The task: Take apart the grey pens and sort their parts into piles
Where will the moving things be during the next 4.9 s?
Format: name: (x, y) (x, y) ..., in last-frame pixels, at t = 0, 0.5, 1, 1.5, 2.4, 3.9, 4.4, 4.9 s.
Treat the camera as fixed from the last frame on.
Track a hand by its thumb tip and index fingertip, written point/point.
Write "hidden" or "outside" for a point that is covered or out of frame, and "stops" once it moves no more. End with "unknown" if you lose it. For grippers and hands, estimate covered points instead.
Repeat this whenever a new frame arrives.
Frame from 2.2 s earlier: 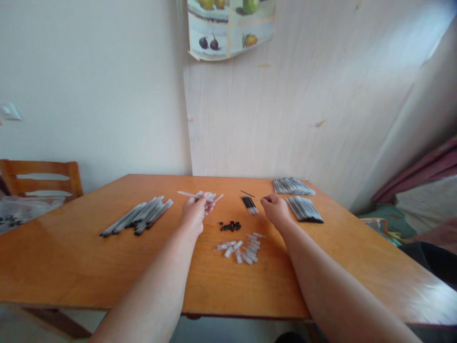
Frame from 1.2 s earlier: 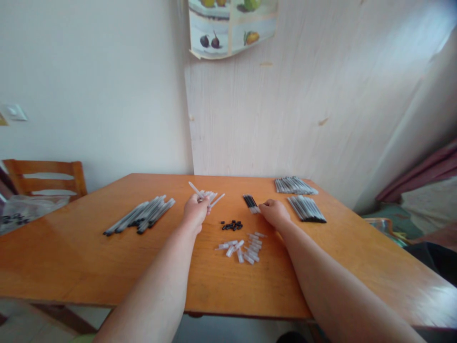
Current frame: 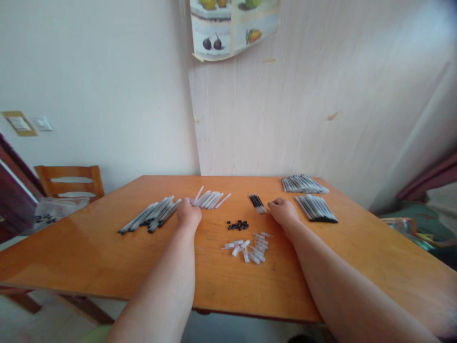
left hand: (193, 206)/(193, 202) (196, 206)/(197, 203) (196, 206)/(198, 203) (197, 200)/(196, 196) (212, 197)/(214, 196) (189, 211)/(188, 207) (174, 200)/(171, 198) (177, 210)/(175, 213)
right hand: (270, 205)/(271, 210) (270, 204)/(271, 209) (269, 202)/(269, 206) (259, 203)/(261, 208) (254, 213)/(254, 215) (257, 209)/(260, 214) stops

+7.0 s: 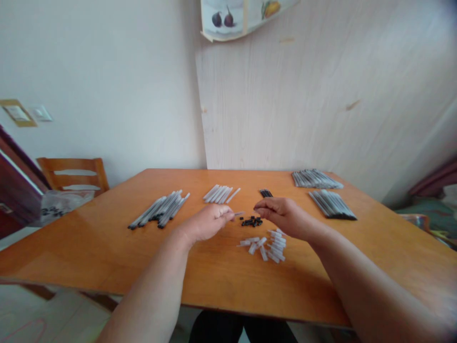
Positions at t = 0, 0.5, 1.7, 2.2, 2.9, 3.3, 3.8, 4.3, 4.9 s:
grey pen: (233, 215) (216, 202) (228, 201) stops
clear pen cap: (256, 212) (236, 237) hidden hidden hidden hidden hidden hidden hidden
left hand: (234, 215)/(232, 223) (225, 206)/(226, 208) (231, 199)/(230, 197) (233, 199)/(231, 199) (233, 198)/(230, 200) (232, 198)/(230, 200) (235, 200)/(233, 204) stops
right hand: (261, 212)/(256, 214) (242, 234)/(238, 237) (242, 218)/(242, 227) (245, 216)/(246, 225) (244, 217)/(244, 222) stops

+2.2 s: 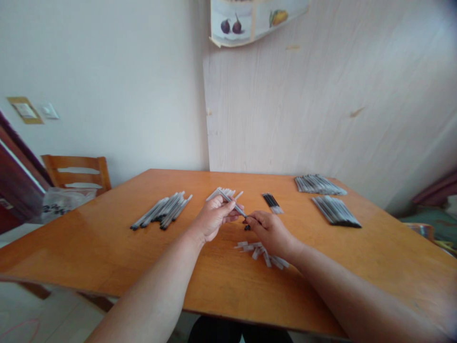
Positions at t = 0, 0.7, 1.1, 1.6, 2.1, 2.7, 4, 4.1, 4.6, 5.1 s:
grey pen: (232, 204) (231, 205) (231, 206) (231, 204) (230, 204) (230, 205) (231, 206) (231, 206) (227, 203) (222, 202)
black pen end plug: (246, 217) (245, 217) (245, 217) (246, 216) (245, 216) (245, 216) (248, 218) (248, 218) (248, 219) (260, 214)
right hand: (248, 220)/(249, 229) (248, 221)/(247, 226) (247, 223)/(247, 226) (247, 223)/(249, 222) (247, 221)/(248, 222) (249, 220)/(247, 224) (250, 223)/(251, 223) (250, 224)/(250, 223) (251, 224)/(251, 223) (261, 218)/(261, 219)

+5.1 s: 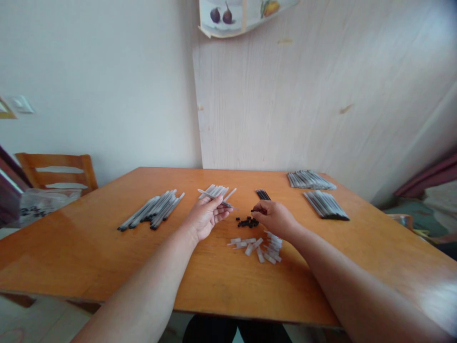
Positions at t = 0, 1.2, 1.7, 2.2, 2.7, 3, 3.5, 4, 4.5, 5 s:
grey pen: (215, 199) (218, 200) (209, 195) (205, 196) (208, 195) (206, 192) (200, 190) (193, 186) (198, 187) (203, 188)
black ink refill: hidden (239, 210) (236, 205) (264, 189) (268, 197) stops
left hand: (224, 198)/(223, 200) (228, 199)/(226, 202) (219, 196)/(220, 197) (216, 197)/(216, 198) (223, 204)/(217, 201) (222, 203)/(216, 201) (214, 200)/(212, 202) (197, 200)/(193, 197) unknown
right hand: (254, 214)/(254, 215) (249, 210)/(247, 216) (252, 212)/(252, 215) (275, 198)/(277, 203) (275, 203)/(278, 207) (273, 204)/(277, 209) (277, 201)/(277, 208) (276, 201)/(276, 208) (275, 200)/(275, 207) (273, 200)/(273, 207)

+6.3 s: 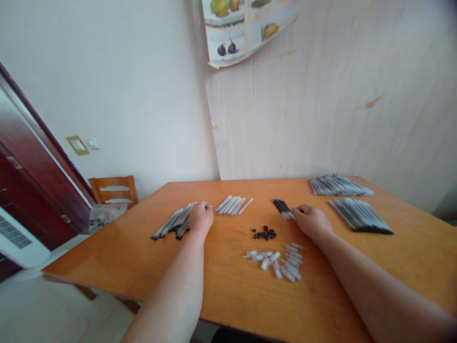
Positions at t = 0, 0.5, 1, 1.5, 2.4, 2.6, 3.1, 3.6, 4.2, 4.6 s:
grey pen: (194, 217) (194, 217) (199, 217) (215, 201) (257, 213) (257, 213) (255, 216) (239, 220) (235, 211) (235, 214)
clear pen cap: hidden hidden hidden hidden (270, 213) (272, 210) (272, 212) (280, 203) (289, 232) (293, 240)
left hand: (210, 207)/(210, 208) (197, 213)/(197, 210) (201, 215)/(199, 216) (214, 205)/(213, 205) (260, 218)/(257, 218) (260, 216)/(257, 218) (261, 218)/(258, 223) (253, 217)/(249, 227) (246, 210)/(247, 215) (241, 210)/(243, 208)
right hand: (293, 210)/(294, 217) (292, 209)/(294, 217) (292, 209)/(294, 218) (289, 205)/(289, 215) (270, 209)/(271, 218) (271, 208)/(272, 216) (271, 211)/(273, 219) (283, 204)/(284, 209) (297, 232)/(296, 234) (297, 237)/(295, 242)

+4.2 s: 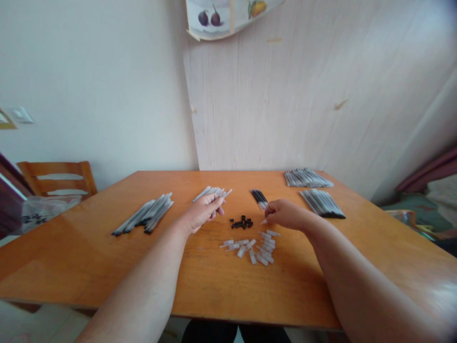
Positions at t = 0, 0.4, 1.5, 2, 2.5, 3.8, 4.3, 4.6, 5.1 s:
grey pen: (212, 201) (212, 205) (227, 196) (225, 196) (225, 196) (224, 197) (219, 196) stops
black pen end plug: hidden (205, 222) (240, 213) (240, 209) (241, 208) (240, 210) (241, 212) (248, 207) (251, 217)
left hand: (225, 200)/(225, 205) (219, 201)/(222, 199) (231, 197)/(231, 196) (231, 194)/(229, 196) (231, 195)/(229, 196) (231, 194)/(228, 197) (224, 190)/(225, 195) (218, 190)/(220, 194) (219, 190)/(221, 195)
right hand: (271, 221)/(270, 223) (271, 226)/(269, 230) (240, 212)/(242, 219) (239, 213)/(242, 215) (240, 213)/(243, 218) (242, 214)/(243, 220) (243, 216)/(244, 217) (249, 211)/(249, 213) (251, 216)/(251, 220)

